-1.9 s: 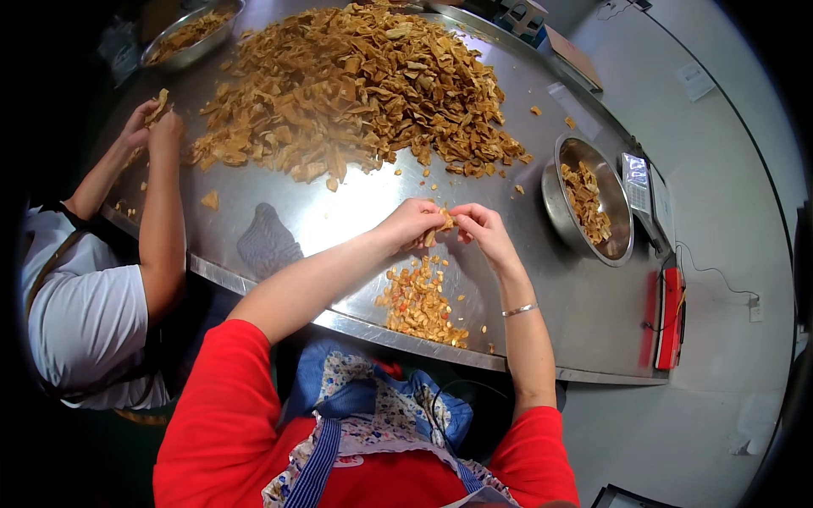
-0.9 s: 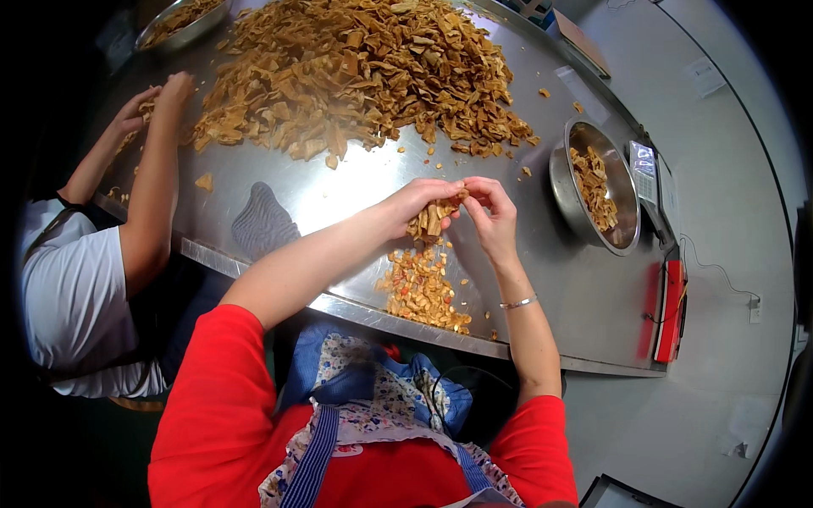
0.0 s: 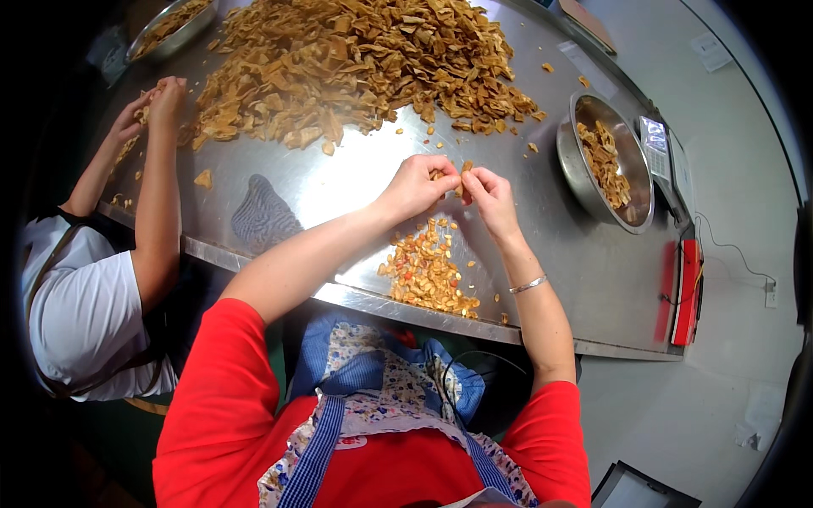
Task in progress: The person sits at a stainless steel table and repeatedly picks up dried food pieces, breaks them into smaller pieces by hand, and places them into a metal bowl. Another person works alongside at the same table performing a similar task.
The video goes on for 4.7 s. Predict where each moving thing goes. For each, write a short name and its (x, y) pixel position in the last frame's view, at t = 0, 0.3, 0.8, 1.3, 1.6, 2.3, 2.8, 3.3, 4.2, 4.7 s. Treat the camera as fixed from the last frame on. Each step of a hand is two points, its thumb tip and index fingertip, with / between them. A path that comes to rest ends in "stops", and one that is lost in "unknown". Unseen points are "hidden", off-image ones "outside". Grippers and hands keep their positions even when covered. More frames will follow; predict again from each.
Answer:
handful of dried food slices: (438, 190) (432, 199) (427, 205) (424, 200) (414, 185) (604, 182) hidden hidden hidden hidden
rectangular dried food slice: (464, 175) (471, 167) (472, 168) (461, 179) (434, 159) hidden hidden hidden hidden hidden
handful of dried food slices with nuts: hidden hidden hidden hidden hidden hidden hidden (477, 140) (441, 171) (445, 166)
left hand: (457, 176)/(455, 179) (462, 179)/(460, 181) (460, 176)/(460, 179) (455, 171)/(458, 179) (424, 160)/(430, 163) (613, 177)/(609, 171) (487, 100)/(484, 98) (468, 142)/(476, 133) (442, 167)/(446, 166) (451, 167)/(457, 161)
right hand: (466, 174)/(457, 183) (479, 164)/(462, 166) (479, 170)/(470, 171) (475, 180)/(465, 183) (467, 175)/(460, 183) (460, 189)/(444, 183) (447, 194)/(440, 191) (479, 147)/(466, 151) (458, 178)/(466, 174) (460, 174)/(461, 170)

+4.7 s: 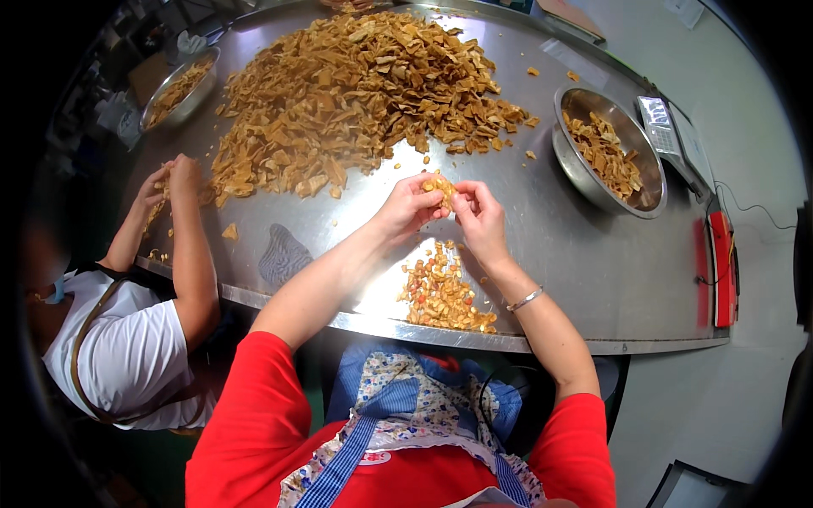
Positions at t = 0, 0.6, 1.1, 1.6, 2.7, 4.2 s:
handful of dried food slices with nuts: (440, 192) (428, 184) (442, 209) (436, 195) (449, 216) (411, 186)
left hand: (444, 191)/(449, 185) (430, 186)/(427, 176) (448, 202)/(449, 208) (437, 190)/(441, 190) (450, 215)/(454, 210) (410, 186)/(415, 173)
right hand: (455, 196)/(456, 192) (441, 226)/(441, 229) (447, 203)/(463, 218) (461, 202)/(456, 205) (465, 197)/(459, 213) (453, 242)/(459, 238)

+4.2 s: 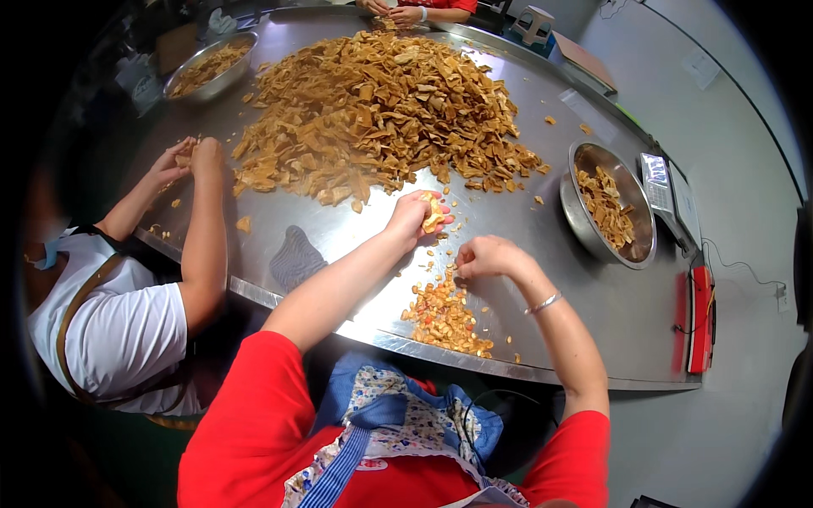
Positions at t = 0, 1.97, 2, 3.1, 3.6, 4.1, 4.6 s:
handful of dried food slices with nuts: (432, 213) (460, 225) (459, 224) (455, 229) (460, 228) (458, 229) (458, 242)
left hand: (431, 213)/(438, 201) (463, 219)/(465, 230) (462, 220)/(463, 231) (465, 218)/(460, 225) (463, 227)/(465, 230) (459, 230)/(461, 233) (468, 240)/(468, 242)
right hand: (463, 272)/(467, 268) (483, 224)/(482, 224) (484, 223)/(485, 222) (474, 225)/(473, 226) (479, 221)/(474, 227) (462, 233)/(475, 229) (470, 227)/(480, 235)

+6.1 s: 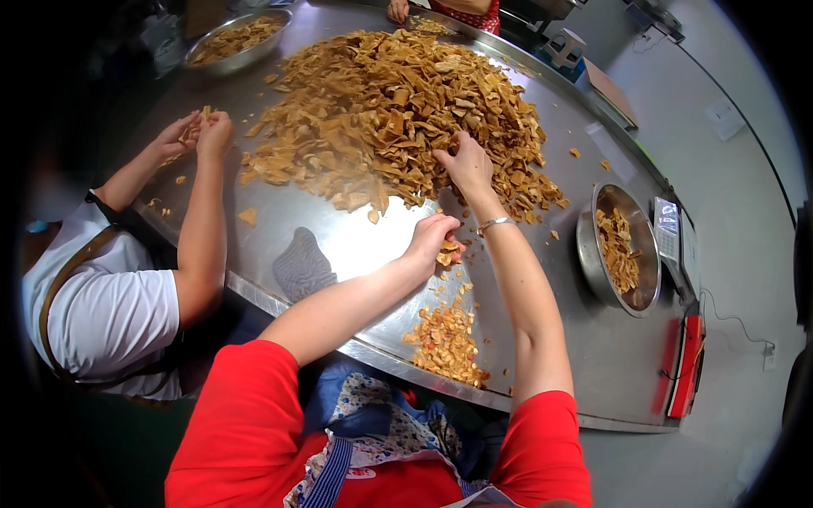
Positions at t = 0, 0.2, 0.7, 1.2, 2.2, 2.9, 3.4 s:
handful of dried food slices with nuts: (448, 251) (454, 256) (459, 254) (458, 269) (457, 274) (458, 279) (449, 280)
rounded dried food slice: hidden hidden hidden (437, 139) (486, 255) (494, 256) (485, 255)
left hand: (455, 226)/(458, 227) (459, 232)/(466, 230) (459, 242)/(459, 232) (465, 253)/(472, 243) (485, 245)/(482, 256) (487, 262)/(492, 263) (480, 255)/(478, 263)
right hand: (443, 151)/(457, 147) (458, 154)/(464, 151) (489, 197)/(499, 187) (441, 128)/(438, 127) (499, 263)/(496, 266) (511, 255)/(500, 260) (489, 268)/(495, 259)

